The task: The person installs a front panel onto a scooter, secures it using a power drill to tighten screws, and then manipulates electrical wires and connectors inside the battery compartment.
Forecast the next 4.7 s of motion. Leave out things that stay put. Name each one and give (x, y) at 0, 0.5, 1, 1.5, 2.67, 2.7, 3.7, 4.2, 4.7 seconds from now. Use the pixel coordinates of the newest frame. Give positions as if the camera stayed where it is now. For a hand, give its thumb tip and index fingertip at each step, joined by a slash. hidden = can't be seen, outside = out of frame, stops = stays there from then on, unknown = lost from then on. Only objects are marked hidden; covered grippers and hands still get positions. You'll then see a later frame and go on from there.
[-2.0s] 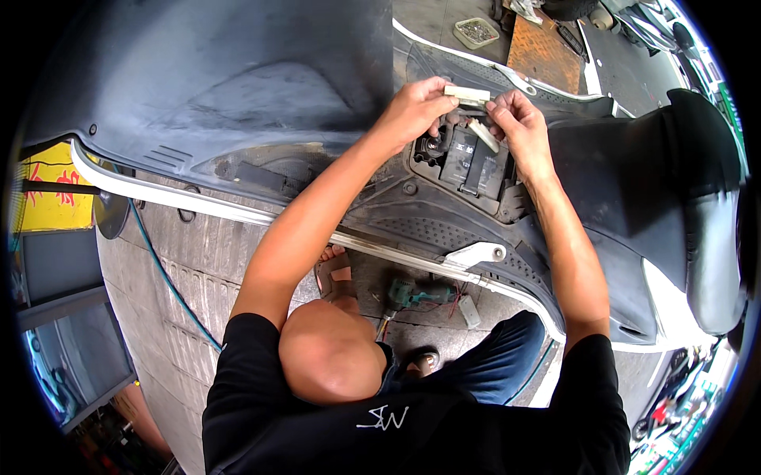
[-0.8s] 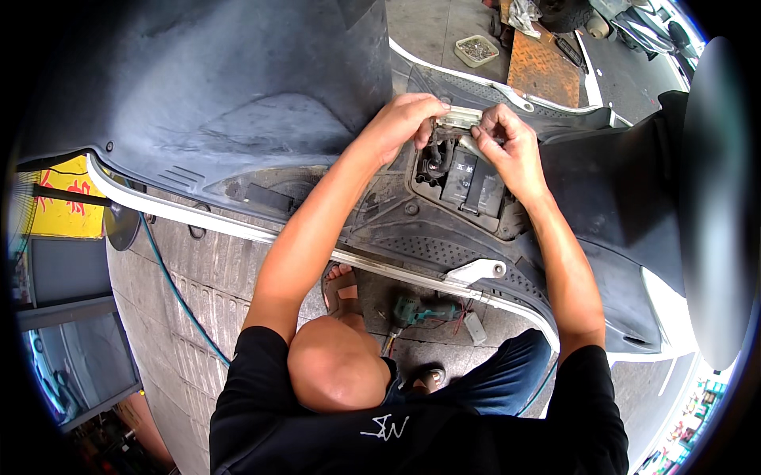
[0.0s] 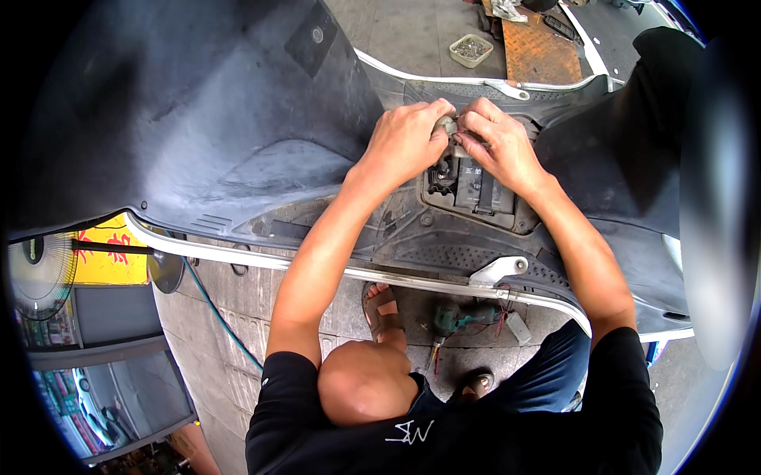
cream plastic fuse holder: (448, 123) (429, 102) (439, 121) (443, 123) (443, 135) (442, 135) (441, 130) (438, 135) (441, 145)
left hand: (440, 127)/(447, 107) (429, 99)/(423, 95) (428, 123)/(433, 118) (434, 133)/(437, 118) (431, 137)/(430, 128) (430, 136)/(429, 127) (424, 133)/(432, 121) (421, 135)/(429, 123) (425, 145)/(434, 130)
right hand: (462, 140)/(467, 128) (449, 140)/(457, 130) (460, 119)/(466, 121) (457, 118)/(468, 124) (457, 129)/(455, 121) (457, 128)/(456, 120) (460, 131)/(451, 129) (461, 134)/(450, 124) (463, 133)/(456, 132)

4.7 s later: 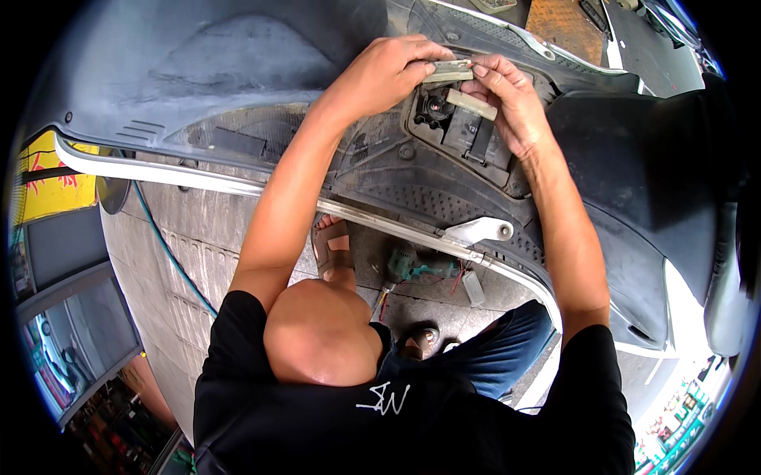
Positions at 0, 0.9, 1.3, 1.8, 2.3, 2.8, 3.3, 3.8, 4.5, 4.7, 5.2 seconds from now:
cream plastic fuse holder: (449, 71) (442, 91) (446, 84) (445, 87) (442, 83) (443, 76) (446, 76) (444, 81) (450, 70) (471, 53) (477, 87)
grey wiring harness with white connector: hidden hidden hidden hidden hidden hidden hidden hidden hidden (439, 67) (437, 86)
left hand: (430, 66)/(446, 53) (443, 86)/(443, 72) (437, 84)/(436, 75) (437, 86)/(438, 75) (439, 75)/(442, 67) (429, 90)/(429, 65) (429, 84)/(428, 64) (434, 87)/(430, 69) (441, 82)/(431, 69) (431, 78)/(429, 52) (416, 90)/(411, 80)
right hand: (479, 67)/(471, 64) (464, 82)/(458, 81) (461, 79)/(455, 79) (461, 81)/(458, 82) (458, 87)/(453, 72) (461, 81)/(457, 70) (451, 90)/(455, 72) (450, 93)/(458, 76) (456, 75)/(463, 70) (481, 55)/(484, 54) (487, 96)/(483, 78)

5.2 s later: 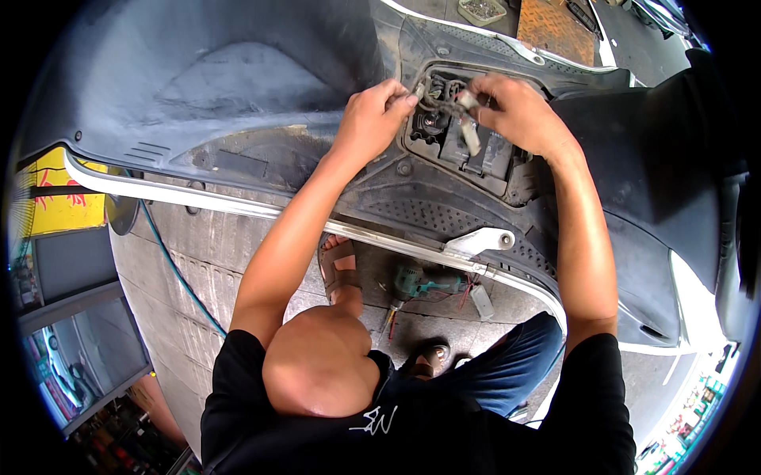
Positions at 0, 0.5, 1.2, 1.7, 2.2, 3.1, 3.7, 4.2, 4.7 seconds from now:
cream plastic fuse holder: (468, 100) (458, 119) (442, 114) (435, 126) (437, 122) (431, 117) (433, 119) (434, 124) (434, 116)
grey wiring harness with white connector: (430, 102) (425, 104) (421, 104) (417, 108) (419, 111) (402, 104) stops
left hand: (410, 107)/(405, 98) (405, 110)/(409, 90) (421, 127)/(413, 119) (417, 133)/(407, 124) (410, 134)/(403, 125) (406, 141)/(397, 134) (402, 143)/(395, 136) (410, 136)/(397, 132) (411, 143)/(398, 134)
right hand: (478, 108)/(473, 90) (448, 133)/(452, 119) (428, 123)/(438, 112) (430, 124)/(433, 109) (442, 130)/(443, 115) (443, 124)/(435, 113) (441, 126)/(438, 115) (438, 133)/(439, 119) (441, 125)/(443, 114)

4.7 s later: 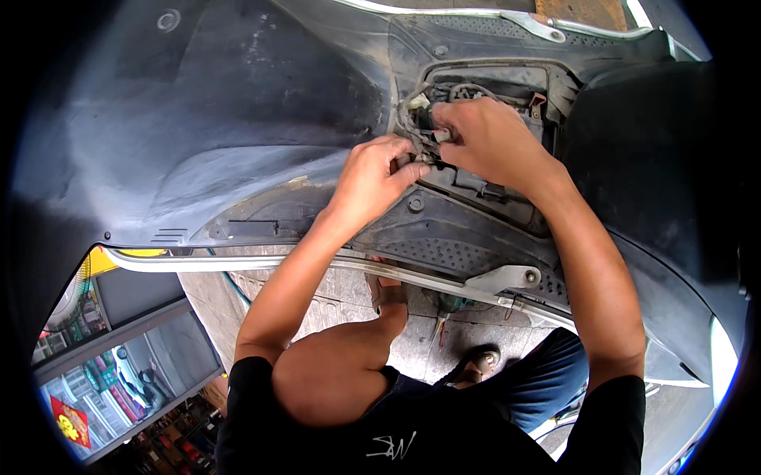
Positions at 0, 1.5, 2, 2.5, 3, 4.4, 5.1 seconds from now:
cream plastic fuse holder: (442, 135) (452, 145) (448, 157) (448, 155) (448, 155) (440, 159) (437, 162)
grey wiring harness with white connector: (409, 127) (416, 125) (424, 127) (432, 126) (437, 124) (432, 126) (411, 111)
left hand: (424, 168)/(410, 159) (422, 167)/(420, 152) (426, 160)/(419, 148) (426, 158)/(420, 149) (425, 155)/(423, 149) (421, 159)/(415, 143) (427, 164)/(423, 146)
right hand: (451, 145)/(453, 130) (461, 152)/(458, 136) (455, 152)/(462, 139) (453, 148)/(470, 143) (461, 155)/(462, 142) (446, 168)/(451, 153) (464, 148)/(457, 121)

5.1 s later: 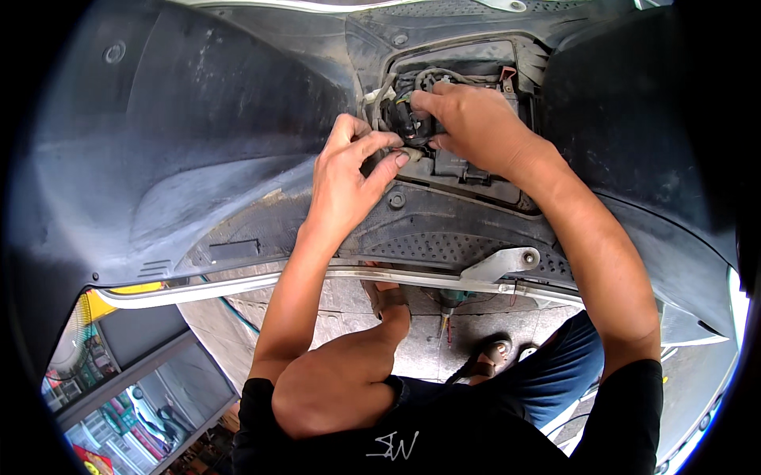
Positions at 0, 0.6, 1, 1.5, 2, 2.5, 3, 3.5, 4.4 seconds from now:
grey wiring harness with white connector: (377, 114) (377, 114) (377, 114) (377, 114) (377, 114) (379, 94) (383, 108) (387, 122) (394, 106)
left hand: (399, 157)/(393, 140) (401, 166)/(405, 146) (405, 161)/(409, 145) (409, 154)/(412, 138) (401, 157)/(404, 148) (406, 152)/(412, 137) (402, 127)/(397, 117) (393, 154)/(373, 143) (403, 151)/(392, 119)
right hand: (436, 136)/(425, 109) (428, 136)/(417, 110) (428, 137)/(417, 109) (427, 132)/(416, 110) (424, 134)/(411, 106) (424, 123)/(411, 100) (425, 125)/(412, 103) (421, 120)/(426, 105) (415, 119)/(415, 97)

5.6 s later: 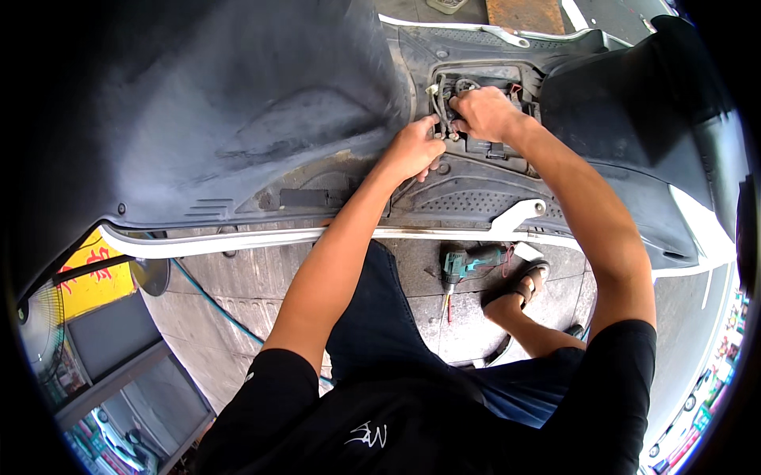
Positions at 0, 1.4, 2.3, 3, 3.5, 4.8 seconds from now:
left hand: (442, 145)/(438, 117) (449, 138)/(449, 129) (437, 130)/(437, 106) (444, 132)/(446, 130) (450, 144)/(448, 133) (452, 152)/(446, 151)
right hand: (464, 124)/(466, 109) (446, 121)/(464, 101) (450, 119)/(455, 103) (445, 119)/(451, 103) (448, 121)/(455, 109) (457, 126)/(473, 128)

